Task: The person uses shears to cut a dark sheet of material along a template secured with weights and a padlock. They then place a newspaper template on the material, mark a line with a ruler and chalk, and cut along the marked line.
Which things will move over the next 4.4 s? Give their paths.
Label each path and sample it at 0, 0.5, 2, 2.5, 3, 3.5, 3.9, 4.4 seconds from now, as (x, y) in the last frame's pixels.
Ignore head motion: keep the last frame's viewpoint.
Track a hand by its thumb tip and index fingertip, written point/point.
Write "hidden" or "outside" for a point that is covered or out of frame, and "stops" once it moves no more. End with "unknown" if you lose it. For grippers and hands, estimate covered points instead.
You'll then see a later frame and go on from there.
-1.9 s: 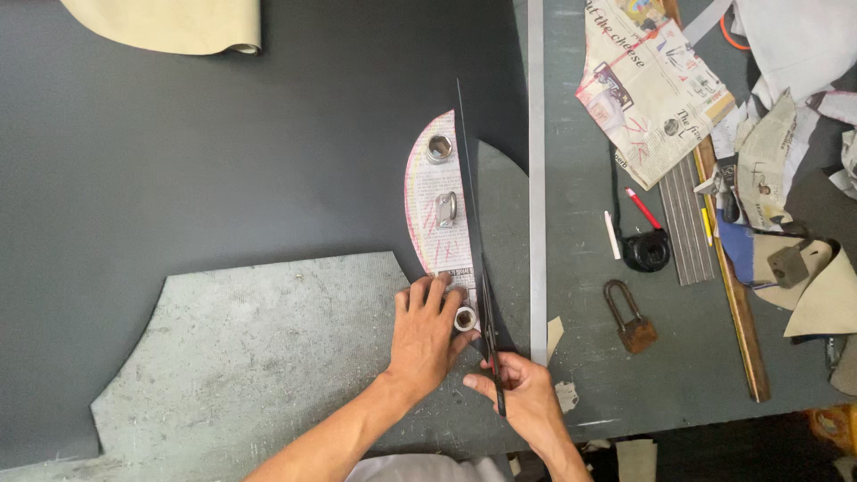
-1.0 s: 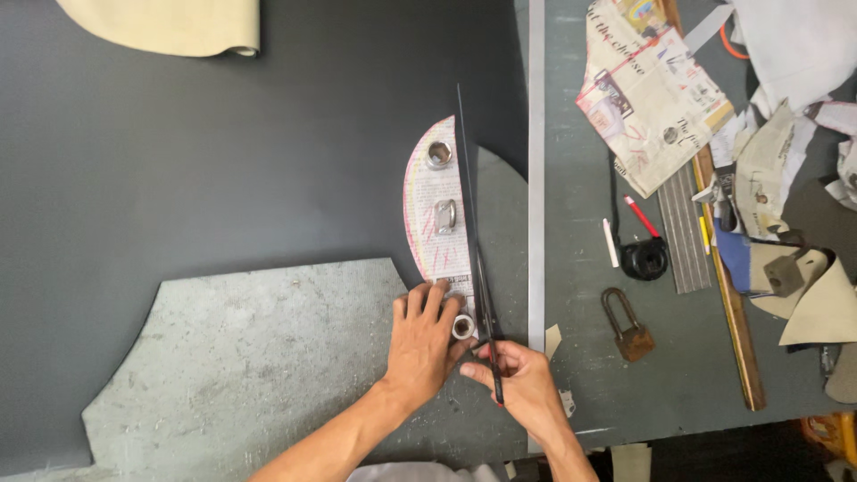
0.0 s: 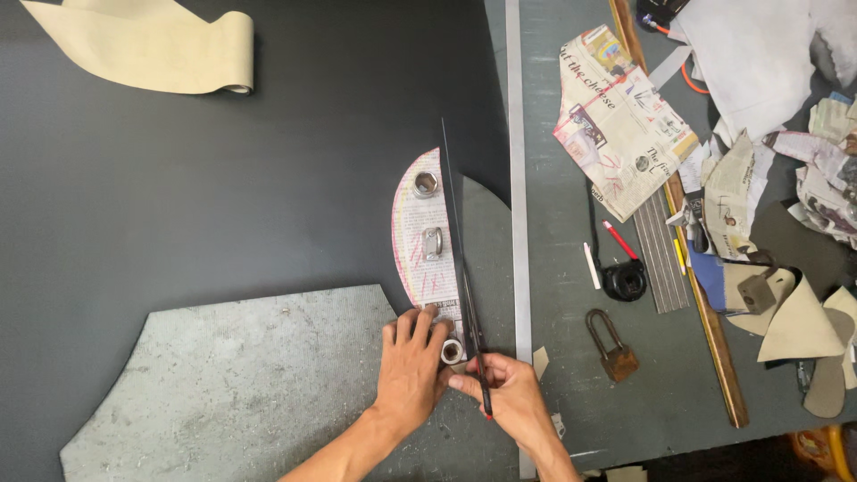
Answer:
black shears with red handles: (477, 348) (479, 343) (479, 341) (477, 336) (474, 331) (476, 323) (474, 310) (475, 305)
right hand: (454, 380)/(463, 374) (456, 374)/(465, 369) (455, 370)/(463, 365) (454, 366)/(464, 361) (453, 358)/(463, 355) (453, 348)/(459, 342) (452, 337)/(459, 333) (452, 329)/(458, 326)

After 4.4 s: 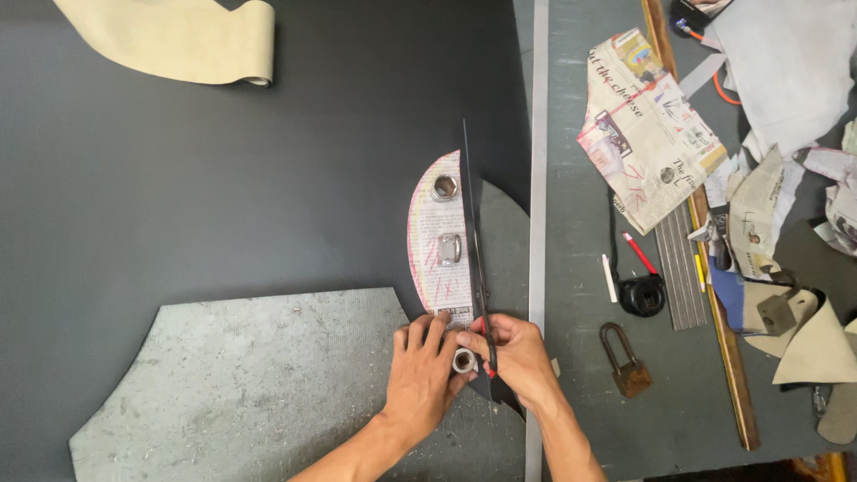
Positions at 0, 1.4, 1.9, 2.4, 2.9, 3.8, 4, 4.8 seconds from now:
black shears with red handles: (485, 312) (478, 250) (478, 234) (477, 217) (475, 211) (496, 353) (516, 375) (544, 395)
thin dark offcut strip: hidden hidden hidden hidden hidden (473, 264) (502, 273) (521, 281)
left hand: (470, 375)/(458, 329) (470, 375)/(459, 329) (470, 376)/(459, 330) (470, 376)/(458, 329) (467, 377)/(456, 331) (466, 379)/(454, 334) (464, 383)/(452, 340) (474, 405)/(464, 361)
right hand: (461, 336)/(467, 333) (458, 280)/(463, 281) (459, 262)/(462, 266) (461, 244)/(463, 250) (454, 236)/(460, 242) (478, 379)/(482, 377) (490, 396)/(497, 393) (522, 417)/(531, 407)

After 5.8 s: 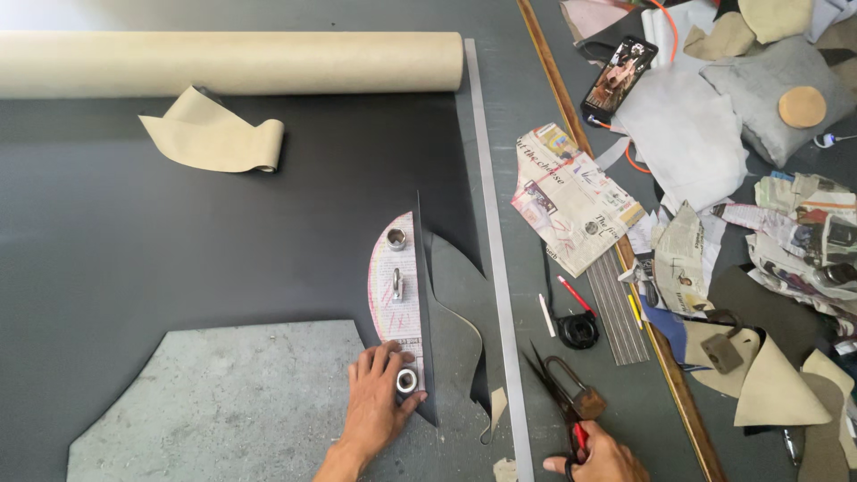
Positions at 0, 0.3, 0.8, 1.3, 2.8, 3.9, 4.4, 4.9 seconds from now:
black shears with red handles: (566, 408) (562, 412) (557, 408) (557, 408) (553, 374) (550, 383) stops
silver padlock: (398, 284) (398, 284) (398, 284) (398, 284) (398, 284) (398, 284) (398, 281) (408, 270)
wide metal socket weight: (396, 238) (396, 238) (396, 238) (396, 238) (404, 230) (414, 204) stops
thick-rimmed metal socket weight: (406, 380) (406, 380) (406, 380) (410, 380) (435, 342) stops
left hand: (424, 400)/(412, 356) (426, 399)/(411, 345) (427, 397)/(413, 344) (412, 399)/(411, 345) (409, 243)/(406, 213) (392, 297)/(381, 248) (402, 300)/(401, 260) (396, 288)/(394, 255)
right hand: (554, 467)/(583, 432) (564, 470)/(586, 420) (436, 391)/(437, 352) (412, 392)/(404, 350) (534, 367)/(535, 347) (550, 364)/(550, 346) stops

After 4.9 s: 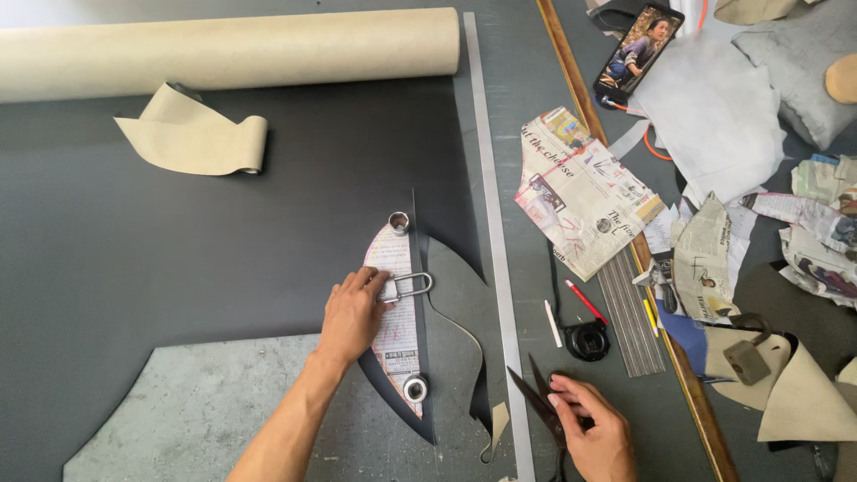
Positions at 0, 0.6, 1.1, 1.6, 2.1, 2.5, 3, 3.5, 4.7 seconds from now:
left hand: (388, 306)/(386, 271) (367, 345)/(352, 315) (389, 406)/(361, 378) (399, 419)/(400, 407) (414, 422)/(421, 424) (416, 424)/(423, 426) (414, 424)/(423, 424) (417, 425)/(425, 426) (416, 434)/(423, 431)
right hand: (555, 398)/(558, 375) (563, 431)/(567, 407) (552, 456)/(555, 423) (543, 449)/(547, 419) (553, 449)/(561, 415) (563, 438)/(572, 405) (559, 437)/(565, 405) (553, 438)/(560, 405) (547, 452)/(552, 421)

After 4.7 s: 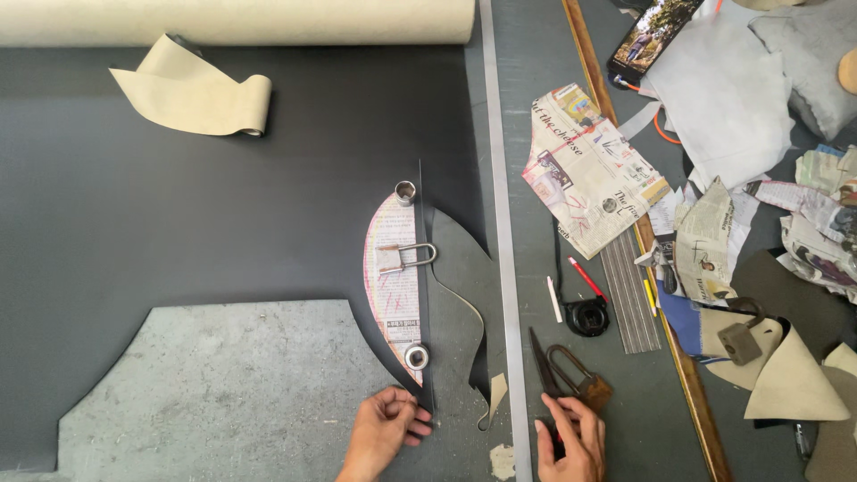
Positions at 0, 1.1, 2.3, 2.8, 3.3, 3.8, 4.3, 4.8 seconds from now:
black shears with red handles: (553, 395) (555, 398) (558, 401) (563, 399) (556, 405) (499, 439) (504, 430) (526, 416)
thin dark offcut strip: (479, 312) (479, 312) (479, 312) (479, 312) (479, 312) (479, 312) (492, 316) (504, 309)
left hand: (411, 406)/(417, 404) (394, 388)/(403, 430) (410, 390)/(414, 422) (411, 392)/(416, 421) (412, 393)/(415, 422) stops
right hand: (539, 428)/(545, 398) (555, 421)/(566, 396) (548, 456)/(553, 425) (564, 459)/(577, 405) (546, 467)/(561, 419) outside/(504, 480) outside/(507, 470) outside/(526, 459)

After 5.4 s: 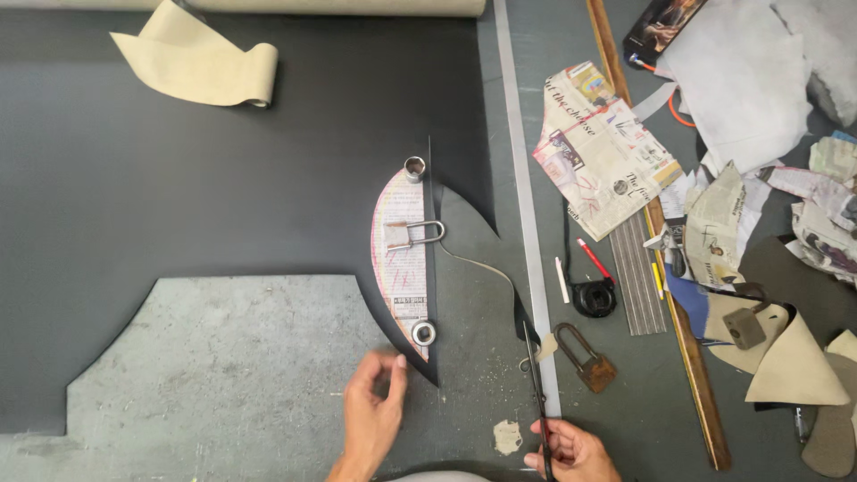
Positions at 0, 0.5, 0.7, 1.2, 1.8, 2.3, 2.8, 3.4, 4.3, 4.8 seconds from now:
black shears with red handles: (540, 395) (529, 412) (518, 425) (517, 428) (512, 443) (507, 449) (505, 452) (497, 458) (496, 464) (483, 455)
thick-rimmed metal socket weight: (423, 333) (415, 338) (417, 340) (417, 343) (417, 346) (423, 358) stops
left hand: (402, 365)/(401, 373) (414, 364)/(403, 319) (412, 363)/(405, 322) (416, 364)/(415, 327) (418, 368)/(410, 328) (417, 377)/(410, 345) (420, 385)/(404, 347) (425, 403)/(429, 410) (426, 414)/(428, 414) (426, 415)/(428, 416)
right hand: (530, 459)/(533, 429) outside/(532, 449) outside/(520, 460) outside/(523, 466) outside outside outside outside outside outside

